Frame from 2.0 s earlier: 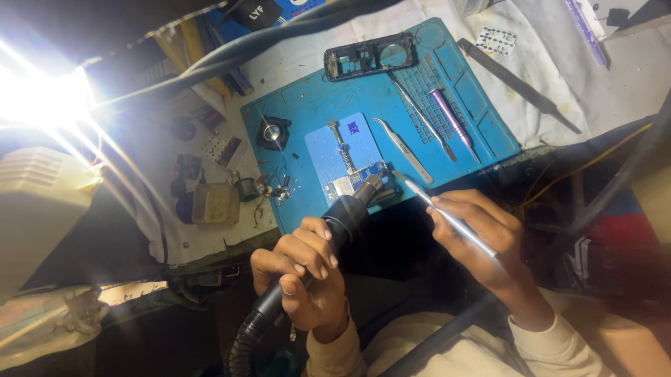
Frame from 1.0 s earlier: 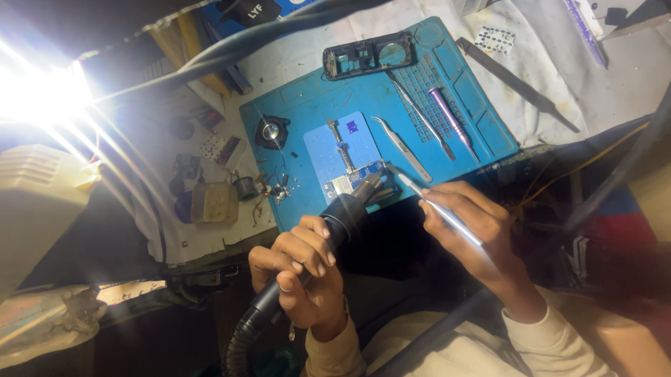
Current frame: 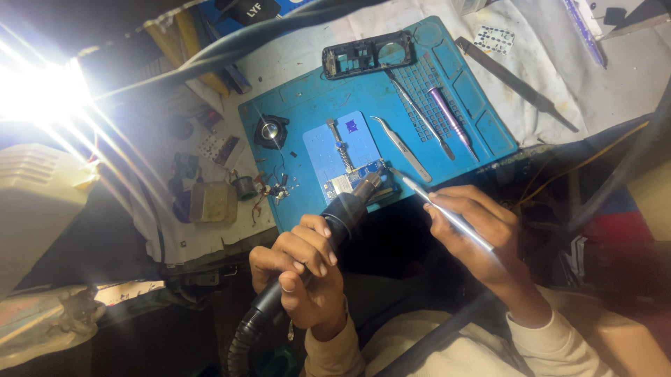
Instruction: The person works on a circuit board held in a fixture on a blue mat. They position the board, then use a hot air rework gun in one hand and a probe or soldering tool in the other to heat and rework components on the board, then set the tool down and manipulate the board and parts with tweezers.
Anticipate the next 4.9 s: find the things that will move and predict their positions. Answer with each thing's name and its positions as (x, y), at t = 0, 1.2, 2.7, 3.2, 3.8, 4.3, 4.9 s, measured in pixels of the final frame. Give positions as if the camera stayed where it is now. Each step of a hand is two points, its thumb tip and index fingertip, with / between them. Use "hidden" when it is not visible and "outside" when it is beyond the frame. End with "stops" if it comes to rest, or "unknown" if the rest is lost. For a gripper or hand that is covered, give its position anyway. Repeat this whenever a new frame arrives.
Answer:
black hot air rework gun: (322, 238) (321, 237) (321, 238) (321, 238) (320, 235) (403, 179) outside
silver metal scalpel: (440, 209) (441, 210) (437, 204) (431, 206) (474, 196) (551, 245) (654, 163)
left hand: (283, 282)/(293, 269) (281, 281)/(292, 270) (282, 282)/(293, 269) (284, 283)/(295, 267) (291, 282)/(297, 267) (479, 224)/(458, 229) (610, 85)/outside
right hand: (431, 211)/(434, 197) (432, 213)/(435, 198) (428, 206)/(429, 193) (424, 209)/(426, 195) (458, 195)/(457, 177) (541, 266)/(533, 242) (624, 141)/(638, 113)

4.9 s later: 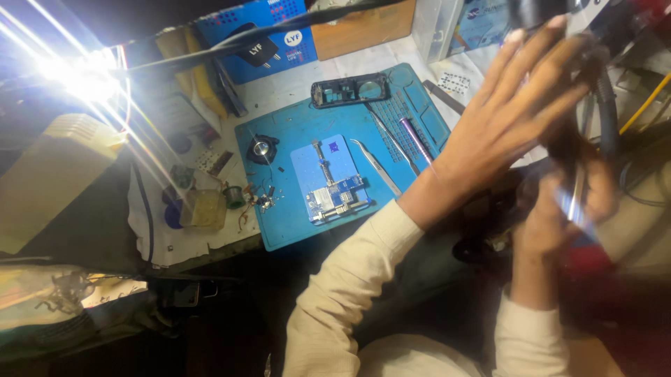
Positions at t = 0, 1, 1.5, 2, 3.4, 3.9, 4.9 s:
black hot air rework gun: (550, 47) outside outside (576, 8) hidden hidden hidden
silver metal scalpel: (580, 183) (621, 55) (608, 70) (593, 122) (381, 249) (378, 254) (449, 232)
left hand: (538, 120)/(581, 78) (625, 9)/(581, 32) (609, 19)/(578, 43) (578, 79)/(548, 72) (382, 267)/(382, 258) (382, 270)/(381, 261) (368, 280)/(359, 277)
right hand: (554, 164)/(565, 144) (592, 51)/(609, 28) (577, 62)/(600, 35) (567, 112)/(594, 97) (466, 237)/(441, 210) (500, 194)/(472, 164) (443, 243)/(450, 227)

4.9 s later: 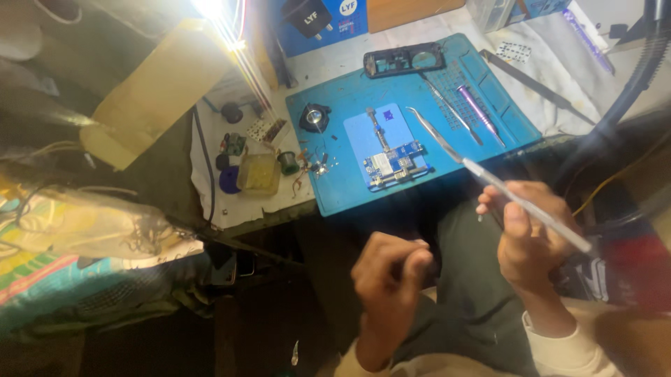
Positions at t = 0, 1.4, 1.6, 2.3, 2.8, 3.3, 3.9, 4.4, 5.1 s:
silver metal scalpel: (516, 199) (505, 197) (503, 196) (530, 200) (561, 210) (515, 227) (546, 214) (556, 222) (514, 224)
left hand: (430, 246)/(421, 242) (423, 202)/(401, 161) (424, 203)/(390, 150) (424, 193)/(373, 149) (421, 190)/(368, 149) (414, 199)/(350, 151) stops
right hand: (511, 210)/(517, 194) (479, 187)/(482, 181) (476, 184)/(482, 176) (527, 198)/(512, 187) (570, 210)/(541, 204) (501, 210)/(503, 201) (556, 201)/(531, 194) (566, 211)/(546, 207) (509, 211)/(512, 193)

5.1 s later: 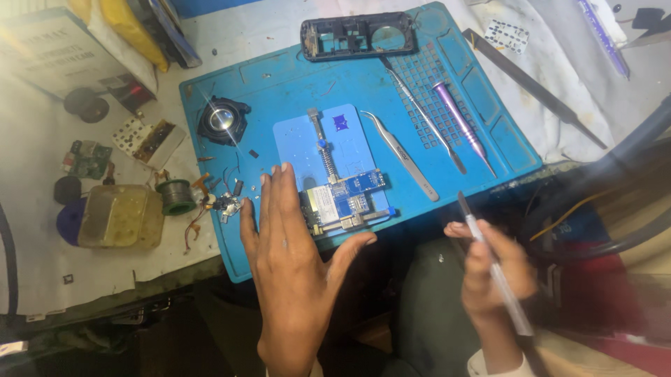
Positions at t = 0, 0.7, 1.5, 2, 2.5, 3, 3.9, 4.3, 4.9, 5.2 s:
silver metal scalpel: (493, 264) (528, 261) (524, 252) (504, 251) (487, 236) (475, 236) (460, 241) (462, 247) (451, 250) (476, 236)
left hand: (370, 235)/(281, 169) (375, 232)/(289, 167) (377, 231)/(315, 174) (361, 236)/(316, 190) (376, 242)/(323, 193) unknown
right hand: (488, 249)/(490, 222) (560, 259)/(503, 240) (555, 243)/(496, 248) (447, 220)/(457, 212) (427, 213)/(435, 199) (427, 211)/(437, 200) (417, 215)/(429, 199) (416, 219)/(425, 208) (416, 218)/(425, 208) (427, 211)/(431, 198)

